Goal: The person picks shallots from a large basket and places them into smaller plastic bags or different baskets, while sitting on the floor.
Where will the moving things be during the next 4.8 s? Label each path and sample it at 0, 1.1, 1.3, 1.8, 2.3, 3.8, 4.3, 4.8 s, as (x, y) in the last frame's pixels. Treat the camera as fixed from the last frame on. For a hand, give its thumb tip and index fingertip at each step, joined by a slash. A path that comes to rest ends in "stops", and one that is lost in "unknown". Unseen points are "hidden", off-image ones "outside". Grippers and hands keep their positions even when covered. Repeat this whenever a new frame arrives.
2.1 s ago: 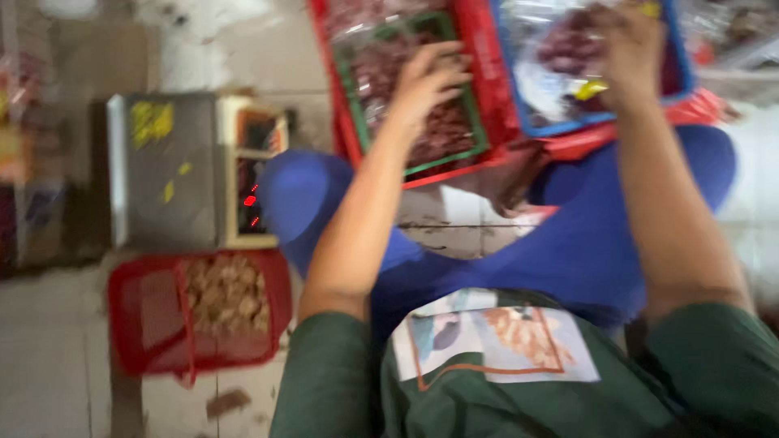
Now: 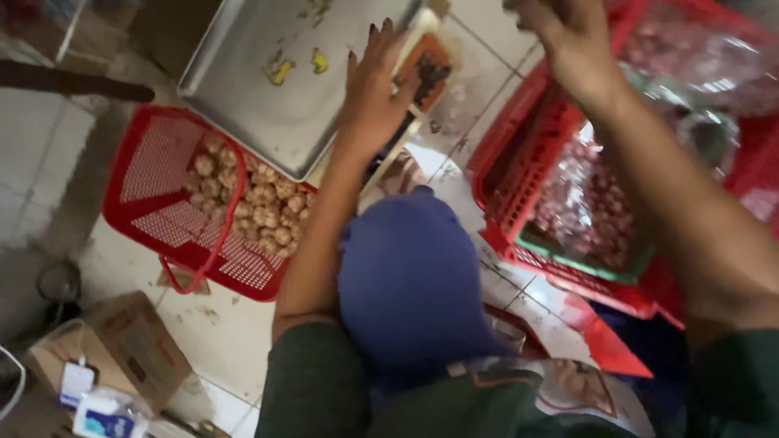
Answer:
clear plastic bag: hidden (714, 144) (731, 165) outside (699, 234) (659, 178) (679, 167) (679, 167)
handful of shallots: hidden hidden (688, 144) (680, 221) (626, 190) (666, 213) (680, 212) (657, 203)
left hand: (414, 73)/(407, 30) (651, 124)/(655, 102) (653, 119)/(648, 91) (681, 216)/(698, 187) (612, 148)/(612, 148) (608, 92)/(613, 72) (565, 157)/(568, 149) (665, 202)/(689, 187)

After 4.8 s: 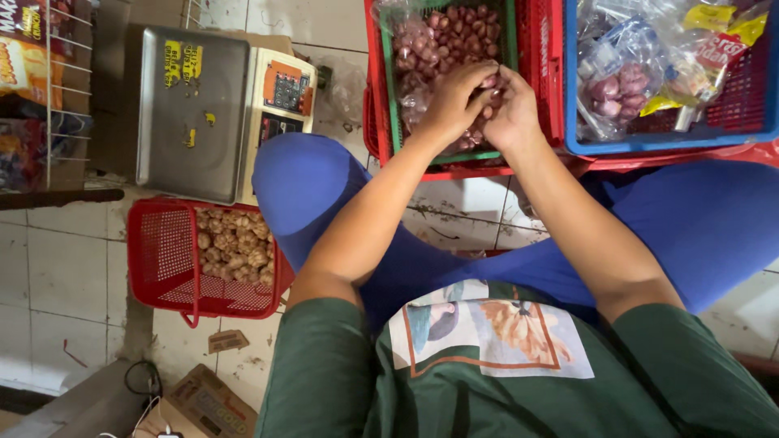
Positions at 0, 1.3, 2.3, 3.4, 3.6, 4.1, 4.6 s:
left hand: (488, 87)/(495, 64) (481, 55)/(489, 23) (499, 87)/(491, 42) (494, 85)/(483, 27) (498, 90)/(487, 28) (502, 92)/(488, 32) (480, 63)/(481, 74)
right hand: (503, 68)/(496, 78) (494, 55)/(501, 36) (514, 43)/(514, 40) (499, 65)/(502, 59) (500, 75)/(499, 65) (499, 70)/(499, 65) (494, 79)/(493, 60)

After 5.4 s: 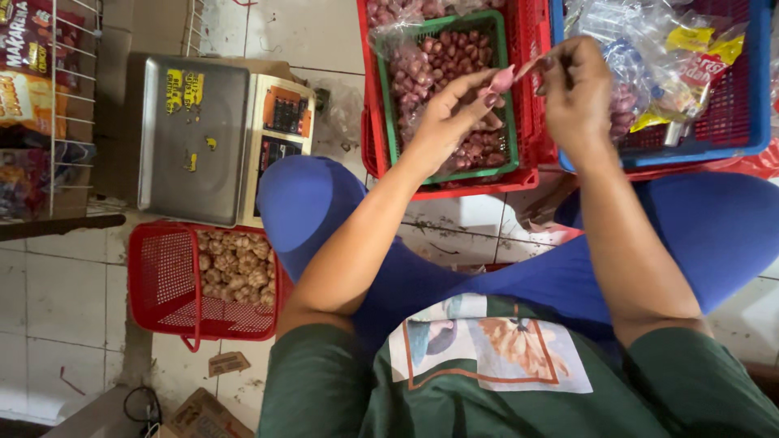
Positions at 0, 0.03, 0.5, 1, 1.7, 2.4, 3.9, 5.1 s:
pink shallot: (502, 80) (501, 79) (477, 63) (483, 70) (501, 90) (489, 86) (492, 99) (484, 93)
left hand: (488, 101)/(497, 72) (485, 100)/(495, 71) (449, 74)/(470, 66) (462, 83)/(480, 70) (496, 114)/(491, 106) (479, 94)/(491, 84) (497, 111)/(499, 96) (493, 108)/(493, 71)
right hand: (546, 62)/(550, 60) (549, 58)/(553, 58) (522, 91)/(518, 81) (518, 79)/(510, 70) (508, 94)/(501, 78) (504, 86)/(497, 76) (520, 78)/(513, 98) (507, 93)/(511, 91)

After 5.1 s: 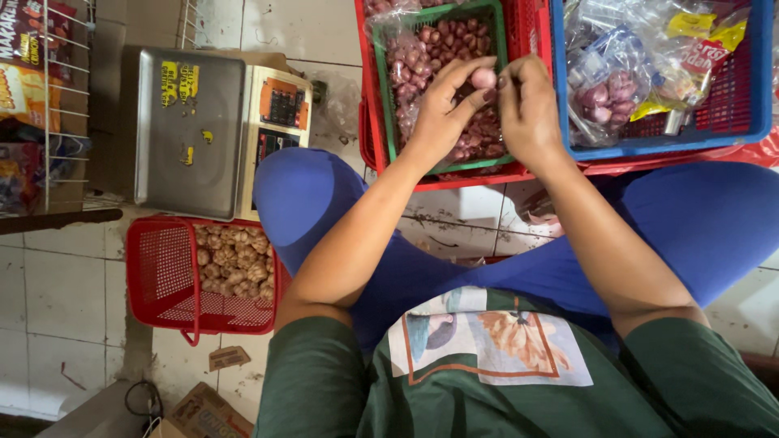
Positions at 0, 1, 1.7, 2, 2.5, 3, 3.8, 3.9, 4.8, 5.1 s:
clear plastic bag: (403, 51) (403, 51) (444, 105) (475, 90) (468, 93) (476, 88) (489, 87) (486, 91) (469, 92) (473, 110)
handful of shallots: hidden (520, 75) (514, 87) (506, 86) (515, 81) (510, 81) (520, 82) (520, 81) (492, 97) (483, 103)
pink shallot: (483, 79) (522, 59) hidden hidden hidden hidden hidden hidden hidden hidden
left hand: (493, 94)/(492, 56) (438, 75)/(435, 59) (433, 72)/(430, 66) (458, 74)/(464, 65) (460, 72)/(460, 75) (463, 85)/(462, 71) (470, 94)/(475, 79) (470, 88)/(476, 78) (454, 72)/(460, 77) (464, 82)/(470, 80)
right hand: (507, 78)/(510, 77) (519, 56)/(516, 47) (493, 92)/(494, 80) (483, 92)/(489, 82) (496, 82)/(502, 80) (494, 83)/(495, 72) (506, 90)/(512, 78) (505, 90)/(512, 79) (485, 105)/(486, 78) (488, 114)/(491, 89)

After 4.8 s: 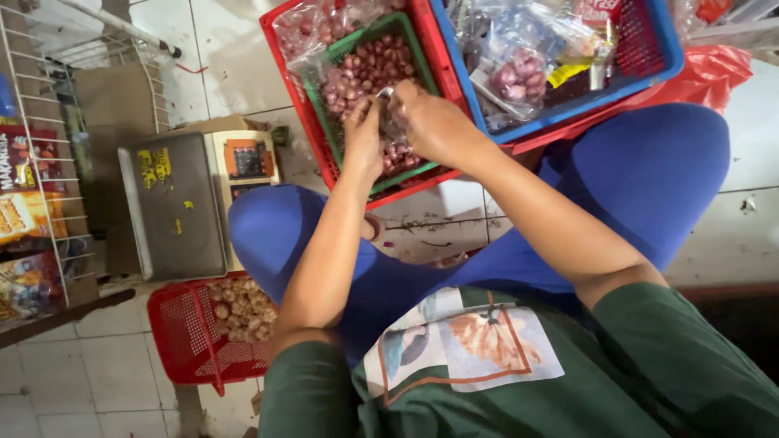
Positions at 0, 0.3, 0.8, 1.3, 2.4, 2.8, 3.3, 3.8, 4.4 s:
clear plastic bag: (392, 117) (402, 130) (402, 118) (407, 116) (476, 47) (483, 61) (504, 53) stops
clear plastic bag: (390, 135) (390, 135) (390, 135) (390, 135) (390, 135) (390, 135) (402, 135) (342, 94) (351, 111)
left hand: (382, 100)/(389, 102) (393, 106)/(399, 103) (391, 105)/(391, 95) (398, 104)/(397, 100) (461, 44)/(447, 32) (397, 82)/(385, 62) (389, 146)/(394, 126) (348, 110)/(337, 89) (343, 114)/(335, 90)
right hand: (412, 123)/(404, 100) (417, 130)/(414, 107) (416, 104)/(418, 86) (422, 101)/(422, 91) (500, 61)/(487, 33) (493, 60)/(490, 39) (428, 139)/(417, 130) (431, 123)/(427, 93) (390, 135)/(386, 121)

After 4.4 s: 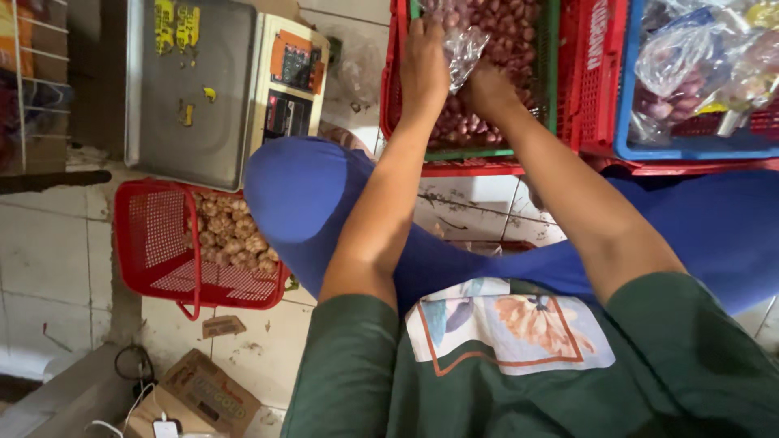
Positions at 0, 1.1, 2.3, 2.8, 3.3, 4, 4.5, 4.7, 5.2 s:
clear plastic bag: (463, 55) (560, 35) stops
few purple shallots: hidden (537, 89) (530, 96) (531, 82) (533, 88) (539, 95) (544, 101) (536, 100) (515, 88)
left hand: (432, 49)/(437, 16) (535, 84)/(537, 70) (526, 95)/(532, 86) (527, 106)/(539, 59) (534, 105)/(542, 67) (521, 91)/(521, 80) (541, 119)/(547, 89) (540, 118)/(539, 88) (504, 86)/(513, 88)
right hand: (464, 93)/(464, 75) (549, 89)/(552, 83) (568, 83)/(572, 88) (533, 94)/(537, 78) (556, 90)/(562, 86) (558, 83)/(542, 89) (566, 86)/(547, 72) (550, 87)/(541, 74) (542, 101)/(541, 73)

